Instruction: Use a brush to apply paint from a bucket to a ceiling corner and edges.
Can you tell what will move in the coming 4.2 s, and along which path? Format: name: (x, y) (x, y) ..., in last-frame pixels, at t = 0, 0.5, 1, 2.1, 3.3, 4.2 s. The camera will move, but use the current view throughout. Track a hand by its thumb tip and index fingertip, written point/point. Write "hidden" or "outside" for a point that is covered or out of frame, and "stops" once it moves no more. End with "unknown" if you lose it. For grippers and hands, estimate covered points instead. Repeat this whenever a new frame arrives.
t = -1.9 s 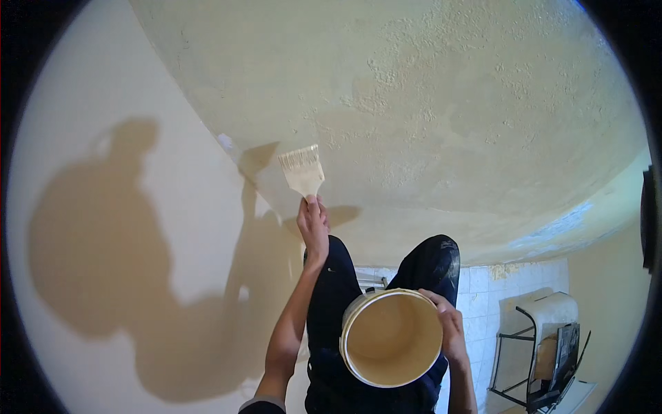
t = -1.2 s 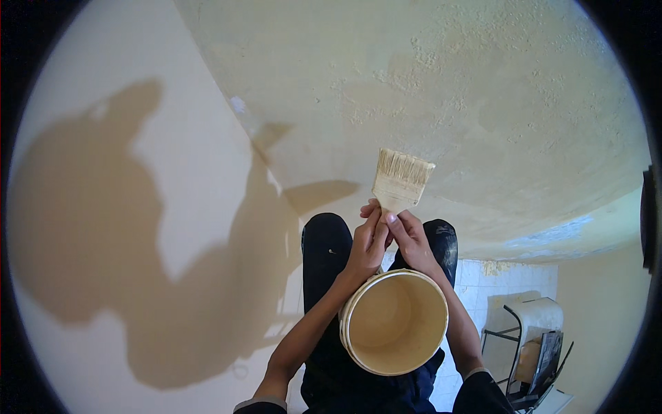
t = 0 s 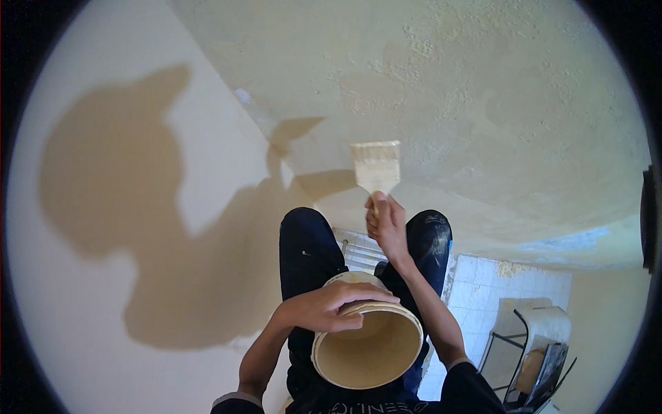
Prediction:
wide paint brush: (378, 174) (325, 110) (328, 132) (330, 139) (346, 127) (326, 163)
white paint bucket: (367, 333) (354, 341) (350, 336) (340, 330) stops
left hand: (367, 329)/(399, 300) (343, 348)/(381, 327) (343, 347)/(381, 320) (324, 336)/(358, 308) (321, 335)/(352, 311) (321, 343)/(357, 318)
right hand: (380, 193)/(368, 209) (326, 125)/(322, 146) (330, 142)/(325, 164) (333, 155)/(332, 176) (348, 143)/(344, 162) (329, 176)/(332, 192)

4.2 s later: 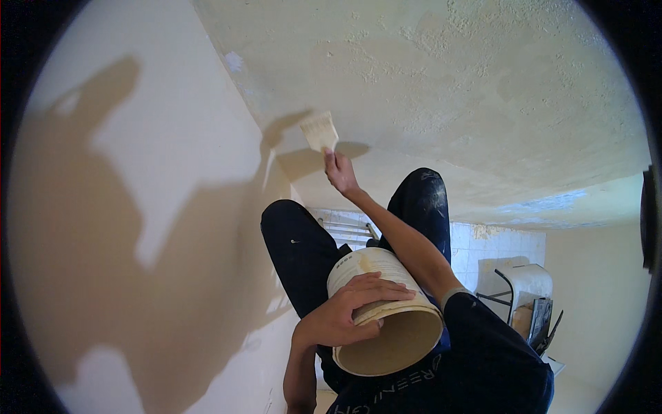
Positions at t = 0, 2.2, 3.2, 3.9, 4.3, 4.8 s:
wide paint brush: (322, 136) (334, 168) (319, 156) (316, 159) (277, 88) (314, 164)
white paint bucket: (384, 314) (379, 313) (372, 308) (371, 304) (376, 300) (377, 304)
left hand: (377, 330)/(408, 295) (378, 324)/(405, 285) (368, 329)/(398, 289) (364, 326)/(396, 286) (367, 319)/(399, 280) (367, 324)/(397, 285)
right hand: (327, 149)/(329, 166) (330, 161)/(329, 175) (319, 156)/(320, 171) (313, 156)/(314, 172) (281, 106)/(281, 129) (308, 159)/(311, 169)

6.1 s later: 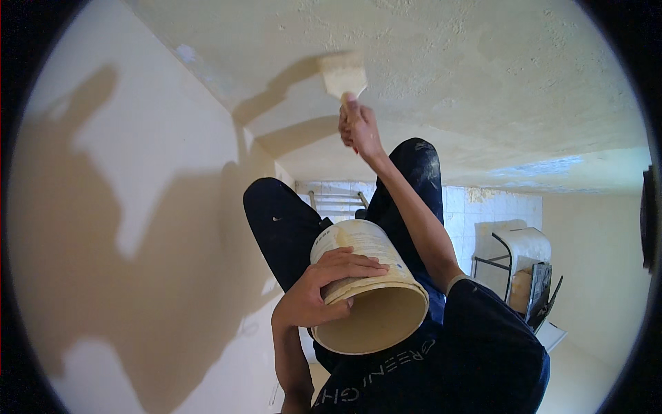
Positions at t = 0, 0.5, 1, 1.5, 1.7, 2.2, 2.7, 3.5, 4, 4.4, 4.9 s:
wide paint brush: (345, 80) (338, 113) (337, 124) outside (342, 77) (352, 85) (380, 78) (414, 265) (360, 254) (359, 252) (355, 251)
white paint bucket: (368, 289) (365, 285) (375, 289) (381, 286) (382, 289) (379, 288) (376, 290) (363, 266) (364, 259) stops
left hand: (345, 310)/(378, 273) (341, 312)/(375, 276) (350, 310)/(376, 275) (345, 299)/(377, 267) (350, 295)/(380, 261) (350, 293)/(377, 261) (352, 284)/(368, 251) (355, 222)/(370, 207) (352, 213)/(367, 200) stops
right hand: (351, 97)/(348, 123) (340, 121)/(338, 138) (337, 124)/(334, 138) (341, 28)/(326, 56) (342, 93)/(337, 102) (353, 89)/(344, 110) (374, 88)/(366, 111) (455, 270)/(454, 247) (392, 260)/(377, 251) (389, 258)/(383, 256) (380, 253)/(378, 253)

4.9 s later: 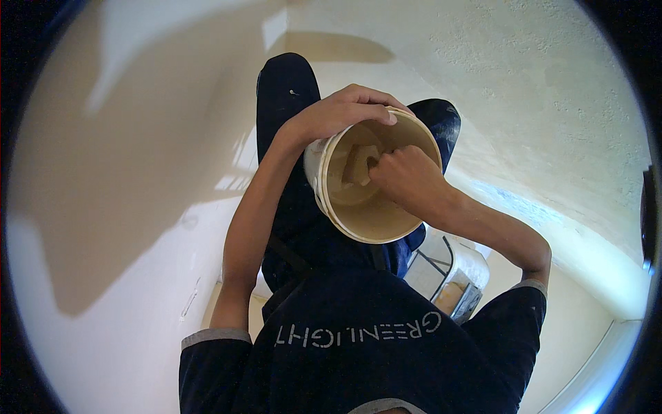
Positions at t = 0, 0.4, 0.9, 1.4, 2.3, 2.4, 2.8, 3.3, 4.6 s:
wide paint brush: (364, 166) (363, 164) (400, 171) (427, 176) outside outside outside outside outside
white paint bucket: (375, 175) (373, 175) (374, 175) (378, 175) (361, 196) (356, 195) (352, 185) (359, 182) (364, 183)
left hand: (392, 121)/(406, 120) (392, 122)/(405, 119) (393, 124)/(405, 119) (389, 126)/(404, 122) (347, 167)/(372, 142) (341, 168)/(367, 142) (342, 146)/(363, 125) (351, 142)/(371, 122) (356, 140)/(376, 121)
right hand: (390, 179)/(388, 179) (390, 176)/(388, 177) (436, 185)/(438, 171) (455, 189)/(446, 214) outside/(341, 3) outside outside outside (335, 11)/(329, 25)

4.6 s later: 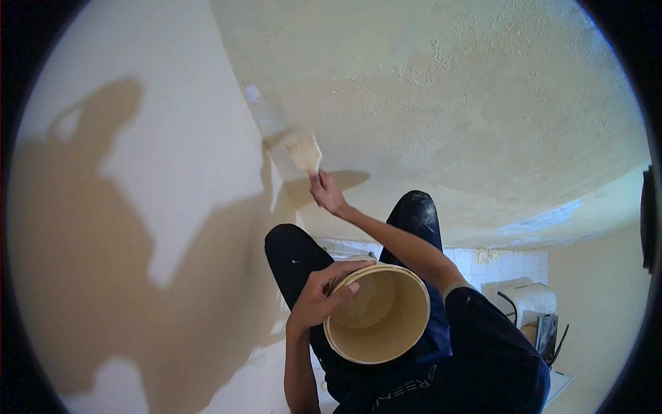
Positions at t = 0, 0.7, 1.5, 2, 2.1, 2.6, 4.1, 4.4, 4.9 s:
wide paint brush: (306, 155) (297, 147) (279, 127) (284, 154) (272, 127) (294, 170) (329, 193) (344, 179) (365, 284)
white paint bucket: (375, 312) (371, 309) (365, 305) (370, 308) (372, 307) (371, 309) (403, 302) (398, 299) (383, 288)
left hand: (359, 286)/(369, 264) (355, 284)/(365, 261) (353, 288)/(363, 264) (357, 283)/(367, 260) (358, 281)/(368, 260) (357, 283)/(367, 260) (341, 208)/(350, 210) (352, 198)/(361, 202) (345, 307)/(333, 284)
right hand: (311, 169)/(313, 181) (295, 155)/(299, 169) (280, 145)/(283, 157) (280, 157)/(282, 165) (267, 130)/(268, 141) (291, 174)/(292, 179) (421, 251)/(403, 244) (422, 268)/(407, 256) (406, 251)/(394, 239)

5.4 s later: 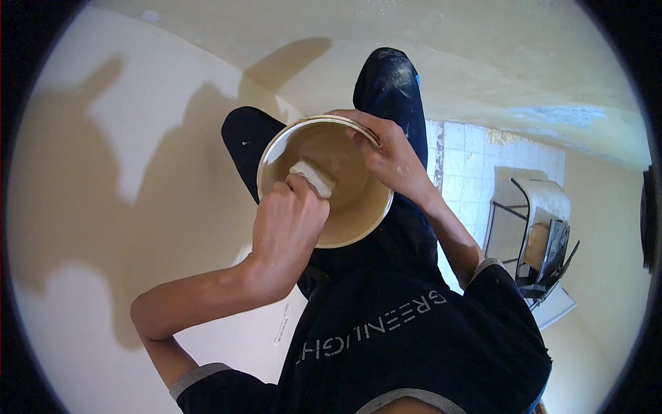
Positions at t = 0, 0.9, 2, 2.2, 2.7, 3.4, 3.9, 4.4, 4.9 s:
wide paint brush: (310, 180) (323, 177) (322, 178) (323, 174) (321, 174) (287, 200) (278, 197) (190, 78) (162, 22)
left hand: (285, 210)/(294, 185) (306, 199)/(306, 196) (306, 200)/(306, 196) (304, 198)/(305, 194) (292, 209)/(298, 177) (258, 232)/(279, 231) (276, 235)/(284, 226) (205, 96)/(211, 93) (176, 33)/(181, 37)

